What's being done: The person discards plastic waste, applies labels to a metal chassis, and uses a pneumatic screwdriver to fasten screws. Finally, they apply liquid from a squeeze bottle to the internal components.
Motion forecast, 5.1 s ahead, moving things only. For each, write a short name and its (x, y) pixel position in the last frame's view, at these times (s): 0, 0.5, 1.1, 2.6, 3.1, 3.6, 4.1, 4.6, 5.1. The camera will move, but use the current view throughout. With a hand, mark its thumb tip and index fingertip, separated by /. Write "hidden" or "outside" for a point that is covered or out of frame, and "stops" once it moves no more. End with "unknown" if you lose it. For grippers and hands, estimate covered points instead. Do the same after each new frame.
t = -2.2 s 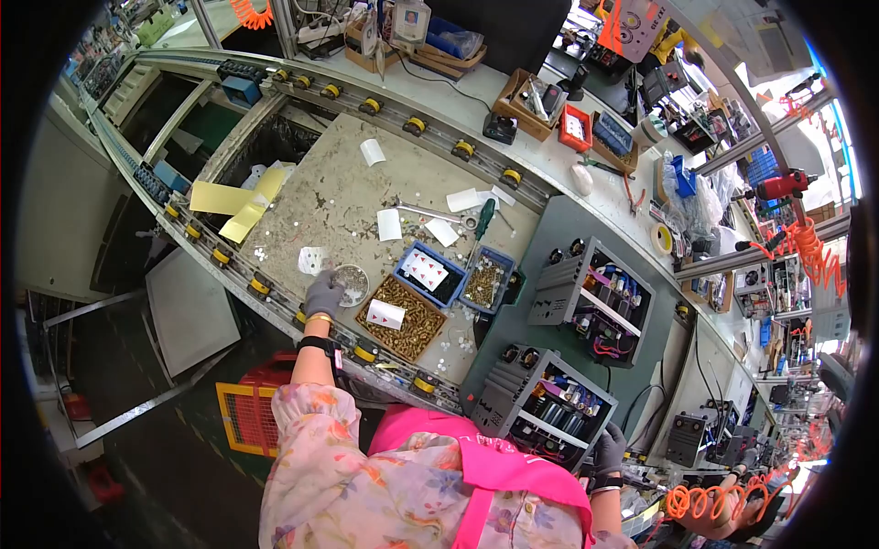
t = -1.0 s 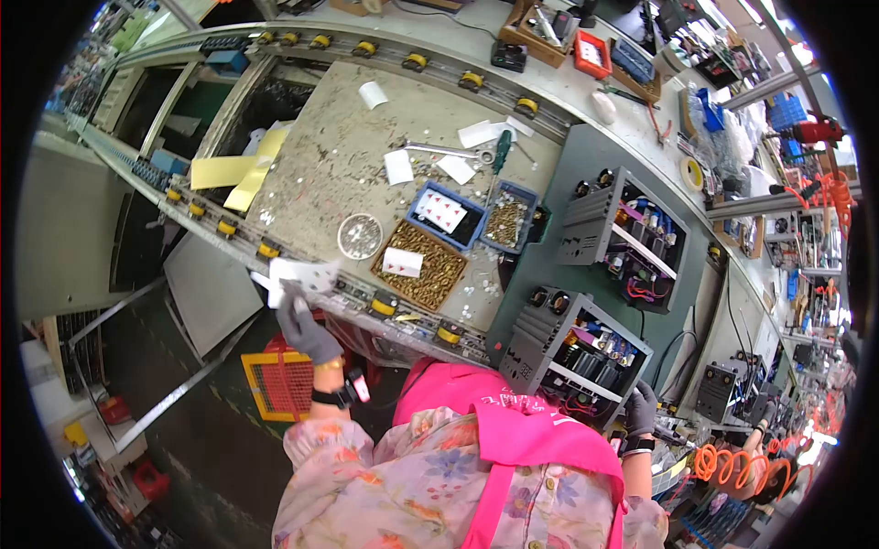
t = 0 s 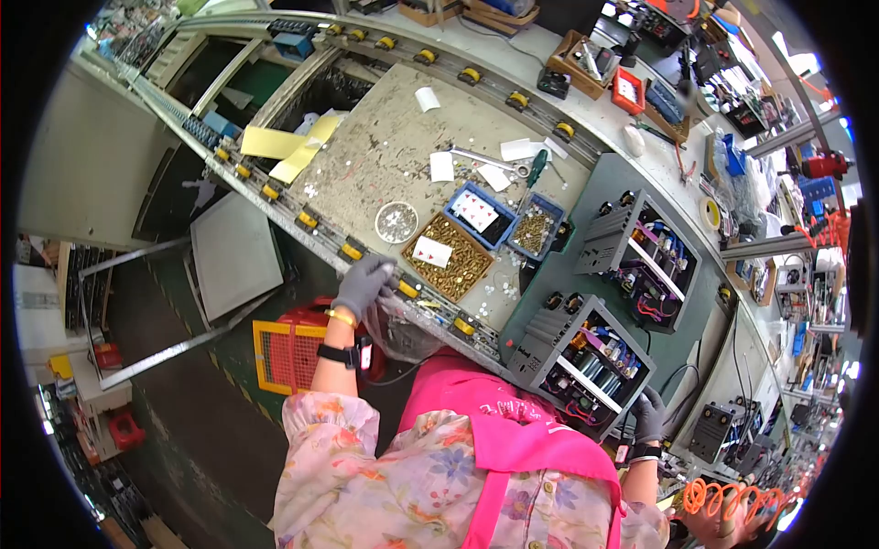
pneumatic screwdriver: (665, 460) (665, 460) (665, 460) (658, 471) (657, 463) (716, 492) (698, 432) (698, 446) (692, 462)
left hand: (389, 270)/(395, 264) (400, 225)/(384, 208) (386, 218)/(386, 223) (449, 265)/(451, 274) (563, 350)/(561, 351) (599, 390)/(596, 390) (611, 376)/(609, 384) (607, 373)/(601, 387) (616, 379)/(609, 397)
right hand: (643, 395)/(641, 386) (633, 458)/(635, 450) (627, 465)/(629, 459) (670, 460)/(666, 462) (663, 458)/(672, 475) (724, 499)/(738, 486) (707, 431)/(723, 391) (691, 443)/(720, 405) (677, 457)/(715, 416)

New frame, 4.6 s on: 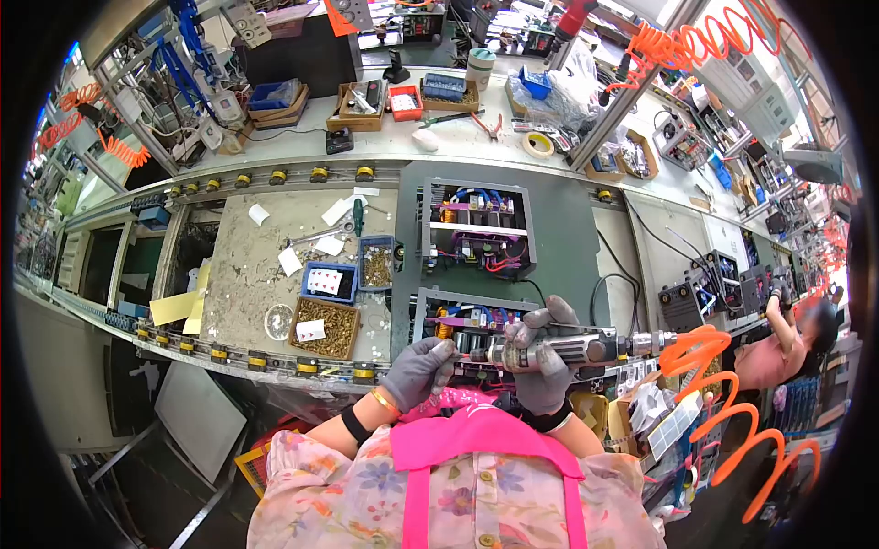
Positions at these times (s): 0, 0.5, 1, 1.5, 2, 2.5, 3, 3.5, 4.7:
pneumatic screwdriver: (556, 351) (551, 371) (474, 350) (455, 341) (438, 343) (470, 306) (571, 327) (638, 319) (494, 170)
left hand: (446, 342)/(455, 355) (446, 342)/(458, 360) (428, 366)/(423, 337) (424, 359)/(422, 342) (421, 359)/(420, 340) (374, 322)/(383, 312) (356, 312)/(364, 312) (451, 289)/(462, 310) (433, 238)/(424, 210)
right hand: (542, 354)/(557, 299) (526, 376)/(546, 313) (442, 354)/(453, 307) (429, 352)/(433, 301) (409, 356)/(407, 316) (446, 325)/(455, 262) (570, 350)/(588, 242) (646, 338)/(658, 198) (467, 175)/(478, 137)

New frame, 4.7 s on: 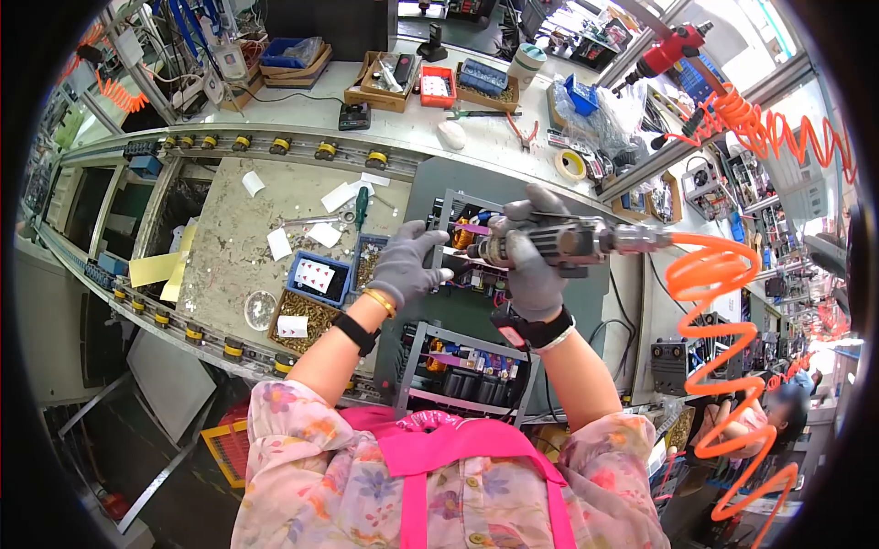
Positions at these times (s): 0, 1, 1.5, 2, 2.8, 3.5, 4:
pneumatic screwdriver: (549, 243) (489, 210) (480, 206) (648, 350) (615, 428) hidden hidden
left hand: (446, 273)/(442, 237) (450, 269)/(446, 243) (451, 269)/(449, 238) (448, 270)/(449, 237) (413, 370)/(403, 334) (417, 362)/(404, 326) (428, 369)/(404, 328)
right hand: (514, 238)/(538, 190) (446, 218)/(457, 184) (438, 218)/(445, 183) (624, 342)/(650, 305) (603, 414)/(609, 419) (579, 502)/(580, 516) (577, 492)/(576, 494)

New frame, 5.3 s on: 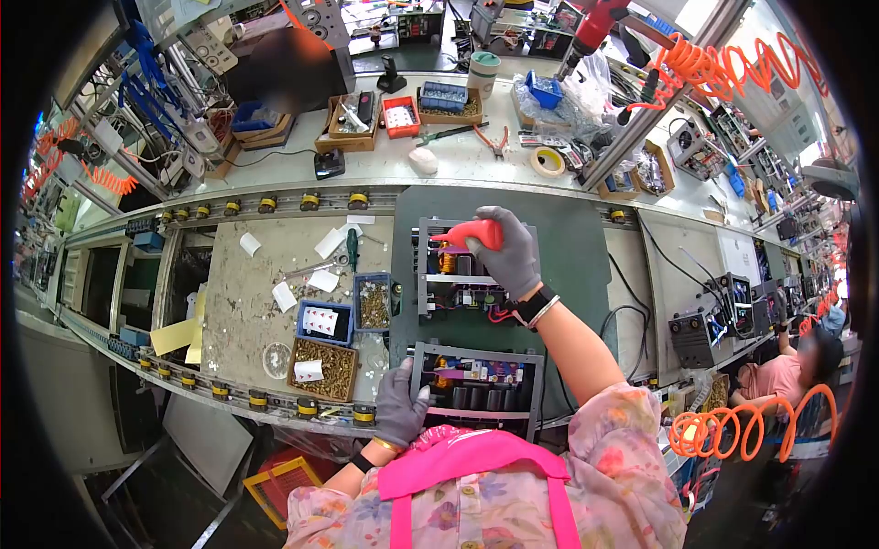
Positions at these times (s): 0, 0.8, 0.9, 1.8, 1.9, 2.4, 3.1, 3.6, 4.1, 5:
red squeeze bottle: (474, 235) (469, 232) (468, 231) (595, 305) (590, 309) (584, 307) (561, 311) (507, 313) (510, 315) (475, 311)
left hand: (426, 389)/(407, 362) (425, 389)/(406, 361) (424, 389)/(407, 361) (430, 389)/(412, 362) (430, 388)/(412, 361) (429, 389)/(410, 361) (427, 389)/(411, 361) (426, 388)/(408, 361) (408, 379)/(399, 357) (425, 325)/(415, 292)
right hand: (471, 241)/(482, 214) (463, 239)/(473, 215) (464, 239)/(474, 215) (590, 309)/(605, 296) (582, 313)/(596, 299) (574, 311)/(590, 296) (546, 319)/(562, 299) (503, 321)/(508, 303) (505, 322)/(510, 303) (474, 326)/(481, 303)

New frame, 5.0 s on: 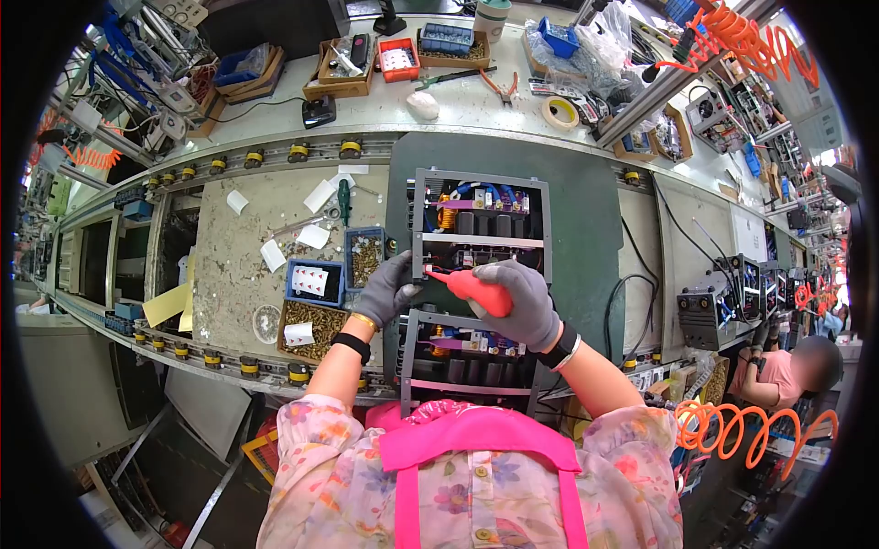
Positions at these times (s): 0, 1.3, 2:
red squeeze bottle: (477, 290) (488, 243) (502, 257)
open gray metal chassis with electronics: (481, 229) (502, 201) (496, 196)
left hand: (420, 289)/(410, 251) (425, 205)/(423, 199) (423, 206)/(419, 206)
right hand: (475, 299)/(484, 274) (490, 258)/(491, 243) (504, 269)/(513, 250)

